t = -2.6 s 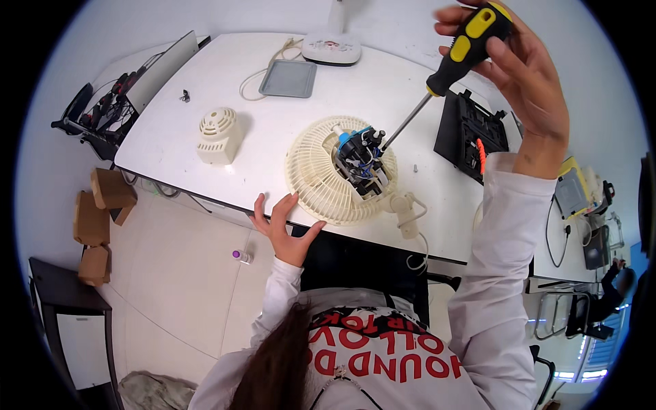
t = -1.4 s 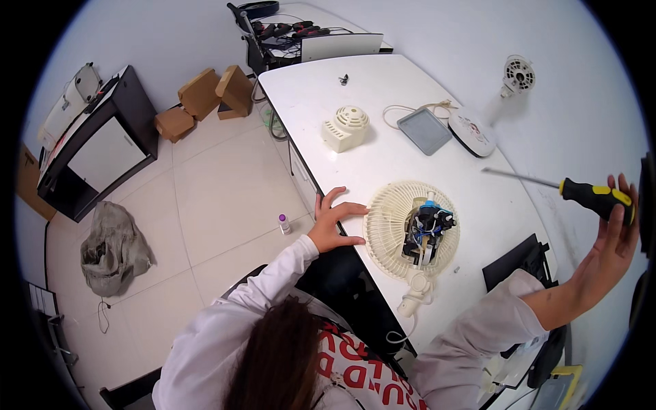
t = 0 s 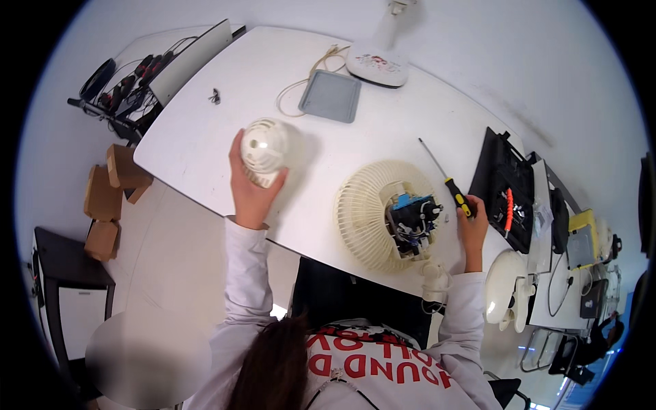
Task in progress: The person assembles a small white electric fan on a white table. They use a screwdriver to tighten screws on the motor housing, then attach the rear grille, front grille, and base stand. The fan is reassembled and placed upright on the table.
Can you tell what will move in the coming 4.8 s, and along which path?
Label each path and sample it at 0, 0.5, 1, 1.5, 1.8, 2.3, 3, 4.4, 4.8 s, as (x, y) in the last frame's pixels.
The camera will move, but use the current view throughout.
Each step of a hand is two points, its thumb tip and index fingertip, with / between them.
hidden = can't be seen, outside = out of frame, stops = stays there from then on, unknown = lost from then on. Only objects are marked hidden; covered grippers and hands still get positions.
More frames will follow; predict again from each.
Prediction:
black and yellow screwdriver: (451, 184) (424, 150) stops
cream vented motor cover: (264, 151) (289, 145) (381, 159) (451, 187) (468, 209) (439, 202) (409, 196) (410, 207) (411, 209)
fan head with round grille and motor: (393, 216) (393, 216) (393, 216) (393, 216) (393, 216) (393, 216) (377, 215) (367, 177) (370, 174)
left hand: (287, 172)/(244, 132) (292, 181)/(250, 148) (357, 195)/(299, 155) (439, 226)/(435, 168) (450, 266)/(463, 226) (365, 234)/(350, 187) (364, 228)/(357, 185) (423, 266)/(395, 176) (420, 264)/(397, 180)
right hand: (459, 211)/(468, 198) (451, 244)/(443, 251) (454, 237)/(450, 235) (420, 264)/(480, 180) (442, 252)/(512, 188) (434, 233)/(469, 161) (416, 216)/(423, 155) (413, 234)/(427, 167) (410, 237)/(428, 168)

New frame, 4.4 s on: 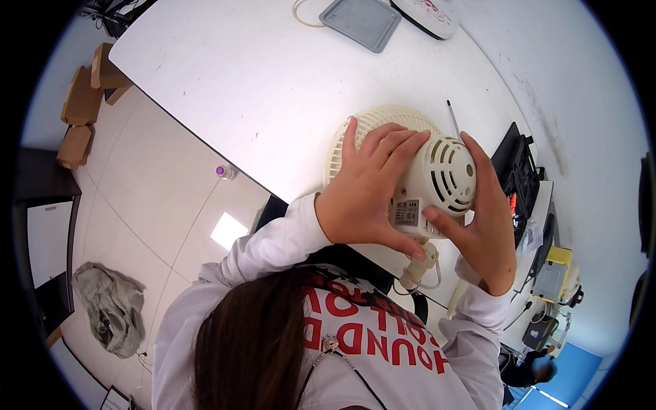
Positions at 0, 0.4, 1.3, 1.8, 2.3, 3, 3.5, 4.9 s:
cream vented motor cover: (436, 182) (435, 185) (431, 185) (429, 192) (438, 202) (437, 197) (437, 184) (434, 177)
fan head with round grille and motor: (387, 121) (392, 119) (386, 190) (386, 190) (386, 190) (386, 190) (386, 190) (389, 181)
left hand: (420, 253)/(425, 134) (415, 247)/(426, 139) (397, 241)/(423, 138) (395, 242)/(429, 146) (397, 248)/(443, 159) (397, 244)/(445, 154) (396, 238)/(440, 136) (410, 233)/(419, 129)
right hand: (423, 212)/(465, 140) (417, 215)/(466, 141) (411, 244)/(466, 177) (405, 248)/(466, 185) (406, 258)/(471, 203) (410, 254)/(472, 199) (417, 242)/(472, 185) (395, 241)/(473, 158)

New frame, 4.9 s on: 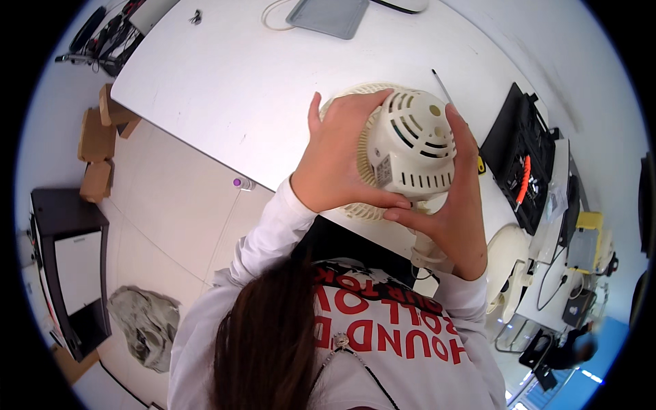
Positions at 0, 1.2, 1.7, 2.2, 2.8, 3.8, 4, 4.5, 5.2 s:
cream vented motor cover: (412, 141) (416, 152) (418, 150) (420, 151) (420, 157) stops
fan head with round grille and motor: (365, 154) (348, 101) (342, 105) (332, 114) (339, 115) (343, 111) (346, 111) (346, 114) (373, 166)
left hand: (403, 207)/(388, 97) (413, 219)/(393, 103) (417, 223)/(391, 101) (424, 218)/(388, 106) (420, 222)/(391, 110) (410, 221)/(394, 111) (409, 219)/(395, 112) (422, 222)/(398, 112) (408, 221)/(395, 107)
right hand: (384, 215)/(445, 110) (398, 218)/(446, 122) (404, 220)/(449, 107) (417, 215)/(447, 111) (411, 220)/(453, 121) (407, 234)/(475, 107) (410, 229)/(469, 114) (406, 225)/(464, 125) (399, 202)/(449, 125)

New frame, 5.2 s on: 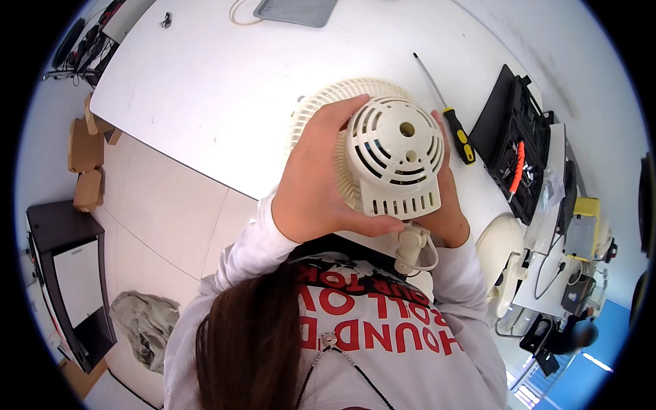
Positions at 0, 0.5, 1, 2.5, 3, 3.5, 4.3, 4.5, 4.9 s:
cream vented motor cover: (396, 154) (384, 153) (390, 144) (385, 153) (280, 65) (313, 84) (338, 102) (347, 110) (345, 114)
fan head with round grille and motor: (343, 164) (386, 88) (422, 108) (401, 166) (380, 155) (381, 156) (387, 161) stops
left hand: (386, 221)/(363, 98) (388, 232)/(348, 93) (405, 219)/(339, 81) (385, 248)/(311, 77) (195, 62)/(258, 30) (241, 48)/(297, 53) (267, 81)/(318, 55) (275, 102)/(320, 65) (286, 135)/(315, 79)
right hand: (378, 199)/(430, 113) (375, 206)/(406, 120) (370, 208)/(410, 117) (367, 208)/(401, 120) (365, 204)/(400, 121) (364, 203)/(401, 121) (359, 196)/(409, 117) stops

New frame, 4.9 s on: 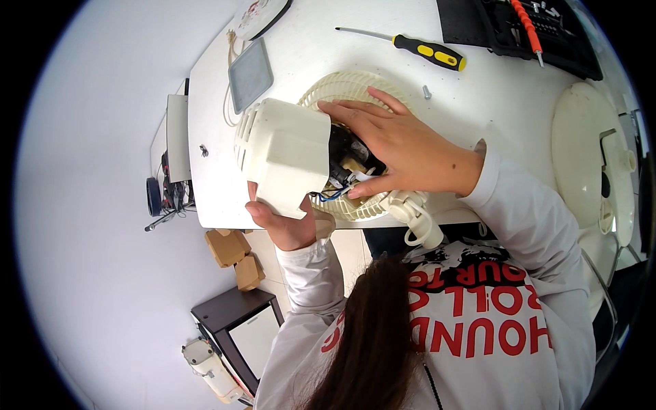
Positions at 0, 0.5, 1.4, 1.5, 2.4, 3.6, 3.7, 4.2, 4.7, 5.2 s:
cream vented motor cover: (284, 154) (294, 157) (309, 161) (309, 160) (313, 161) (318, 168) (319, 167) (319, 165) (318, 156) (309, 156)
fan head with round grille and motor: (354, 150) (357, 151) (371, 151) (371, 151) (374, 156) (344, 98) (345, 97) (329, 96) (302, 137) (307, 142)
left hand: (236, 209)/(256, 150) (254, 213)/(257, 149) (311, 224)/(259, 144) (312, 223)/(259, 146) (324, 216)/(256, 144) (334, 222)/(259, 154) (336, 222)/(259, 155) (360, 226)/(275, 146) (366, 202)/(275, 134) (339, 193)/(280, 126)
right hand: (353, 191)/(329, 104) (351, 191)/(328, 100) (358, 202)/(329, 106) (357, 202)/(327, 106) (358, 204)/(327, 109) (361, 197)/(324, 117) (361, 196)/(325, 116) (366, 193)/(332, 112) (408, 159)/(383, 125) (432, 134)/(413, 93)

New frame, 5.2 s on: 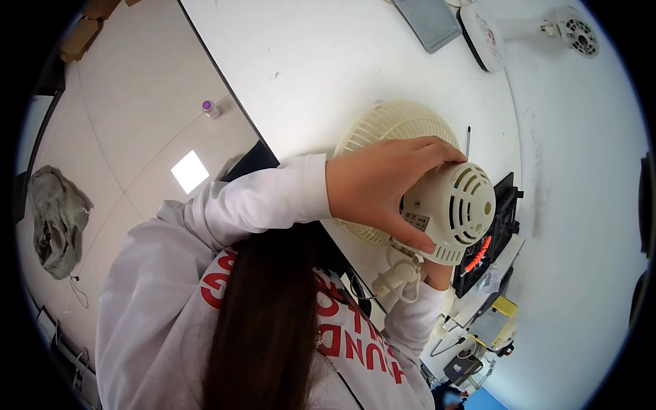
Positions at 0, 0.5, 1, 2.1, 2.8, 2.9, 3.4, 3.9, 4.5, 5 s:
cream vented motor cover: (451, 209) (449, 206) (449, 211) (466, 216) (446, 222) (443, 222) (441, 223) (442, 233) (448, 236) (443, 233)
fan head with round grille and motor: (395, 125) (397, 125) (394, 136) (412, 139) (415, 157) (413, 159) (412, 157) (416, 162) (424, 160) (413, 176)
left hand: (424, 244)/(463, 155) (430, 230)/(460, 154) (407, 249)/(457, 155) (439, 207)/(452, 187) (396, 233)/(428, 183) (393, 239)/(428, 185) (396, 245)/(431, 188) (391, 258)/(433, 192) (390, 249)/(444, 189) (403, 268)/(446, 198)
right hand: (415, 232)/(434, 205) (433, 251)/(468, 218) (429, 262)/(474, 160) (423, 281)/(486, 198) (427, 248)/(486, 197) (426, 245)/(486, 197) (425, 238)/(484, 204) (430, 246)/(483, 208) (445, 250)/(488, 204) (468, 210)/(479, 197)

